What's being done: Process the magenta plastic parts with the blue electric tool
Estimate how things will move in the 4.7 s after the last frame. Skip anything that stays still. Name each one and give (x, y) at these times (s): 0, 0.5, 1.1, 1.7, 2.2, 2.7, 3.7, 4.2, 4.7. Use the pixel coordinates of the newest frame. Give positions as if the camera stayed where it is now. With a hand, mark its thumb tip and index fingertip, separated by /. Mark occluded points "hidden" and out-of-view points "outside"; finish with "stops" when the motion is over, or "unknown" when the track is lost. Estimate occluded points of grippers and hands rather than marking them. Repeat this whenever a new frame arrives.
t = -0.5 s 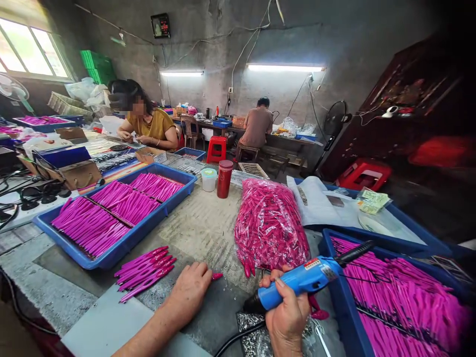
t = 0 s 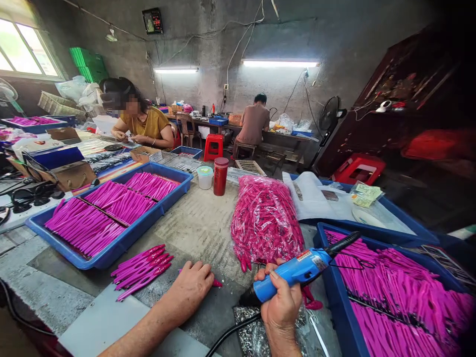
blue electric screwdriver: (295, 272) (295, 272) (297, 270) (297, 272) (297, 272) (297, 272) (262, 254) (258, 254) (245, 253)
left hand: (205, 283)/(208, 286) (208, 284)/(212, 289) (208, 286)/(208, 293) (212, 288)/(211, 296) (213, 288)/(212, 297) (214, 289)/(212, 297) (215, 291)/(217, 298) stops
right hand: (274, 269)/(280, 264) (274, 269)/(280, 264) (275, 270)/(281, 264) (276, 269)/(283, 264) (276, 269)/(282, 264) (275, 271)/(282, 263) (236, 260)/(246, 249) (231, 260)/(243, 248) (219, 261)/(232, 249)

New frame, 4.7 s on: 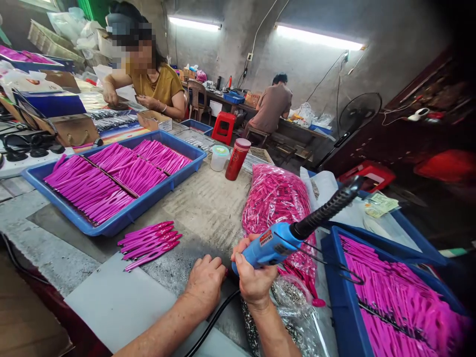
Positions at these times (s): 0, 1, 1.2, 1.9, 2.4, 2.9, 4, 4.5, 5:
blue electric screwdriver: (269, 247) (322, 272) (320, 272) (317, 269) (317, 268) (317, 267) (310, 265) stops
magenta plastic pen: (228, 269) (231, 265) (231, 265) (225, 256) (229, 262) (230, 262) (222, 263) (224, 264) (222, 257)
left hand: (220, 273)/(222, 280) (227, 267)/(225, 272) (228, 267)/(225, 272) (222, 258)/(221, 264) (223, 263)/(221, 268) (225, 264)/(224, 269) (218, 265)/(216, 269) (218, 264)/(217, 270) (220, 259)/(217, 265)
right hand: (240, 251)/(253, 239) (290, 267)/(299, 259) (289, 266)/(298, 257) (290, 263)/(297, 255) stops

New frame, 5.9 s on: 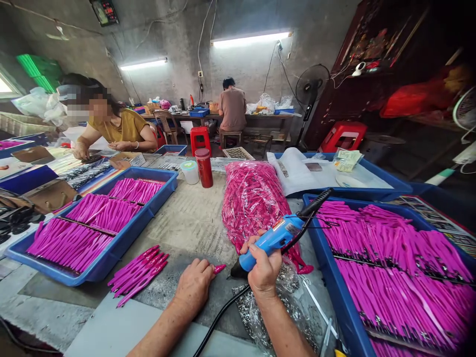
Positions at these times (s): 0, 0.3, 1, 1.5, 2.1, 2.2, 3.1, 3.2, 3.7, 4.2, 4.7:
blue electric screwdriver: (274, 238) (274, 238) (275, 238) (275, 239) (275, 238) (274, 239) (276, 241) (275, 240) (243, 224) (237, 223) (229, 220)
right hand: (253, 243)/(263, 233) (253, 244)/(264, 234) (255, 243)/(264, 233) (254, 243)/(263, 233) (255, 243)/(265, 232) (255, 243)/(265, 232) (253, 245)/(264, 234) (252, 245)/(262, 234) (222, 232)/(234, 222) (217, 232)/(227, 221) (211, 232)/(221, 223)

